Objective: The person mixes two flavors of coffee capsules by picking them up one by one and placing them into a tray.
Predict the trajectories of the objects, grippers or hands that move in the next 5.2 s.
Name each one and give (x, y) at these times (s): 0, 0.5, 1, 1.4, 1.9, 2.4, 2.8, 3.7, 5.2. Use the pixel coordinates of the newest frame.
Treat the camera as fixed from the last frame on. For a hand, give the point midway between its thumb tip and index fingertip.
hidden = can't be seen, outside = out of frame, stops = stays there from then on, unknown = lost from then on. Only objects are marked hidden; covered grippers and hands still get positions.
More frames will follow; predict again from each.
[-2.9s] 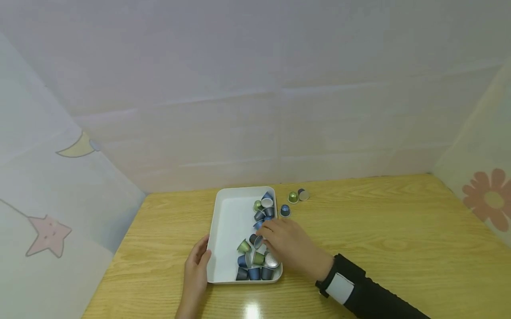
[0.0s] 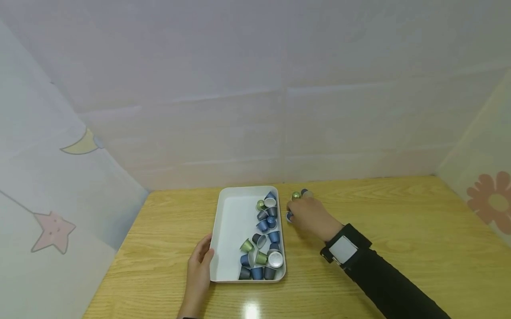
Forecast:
blue coffee capsule: hidden (293, 220) (280, 235) (268, 252) (264, 258) (258, 260) stops

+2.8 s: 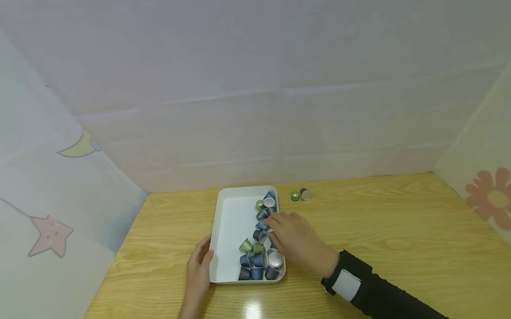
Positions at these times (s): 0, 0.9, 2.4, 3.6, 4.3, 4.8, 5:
dark coffee capsule with silver lid: (305, 194) (305, 194) hidden (302, 210) hidden hidden hidden
right hand: (272, 230) (303, 207) (309, 200) (306, 210) (275, 249) (271, 258) (270, 257)

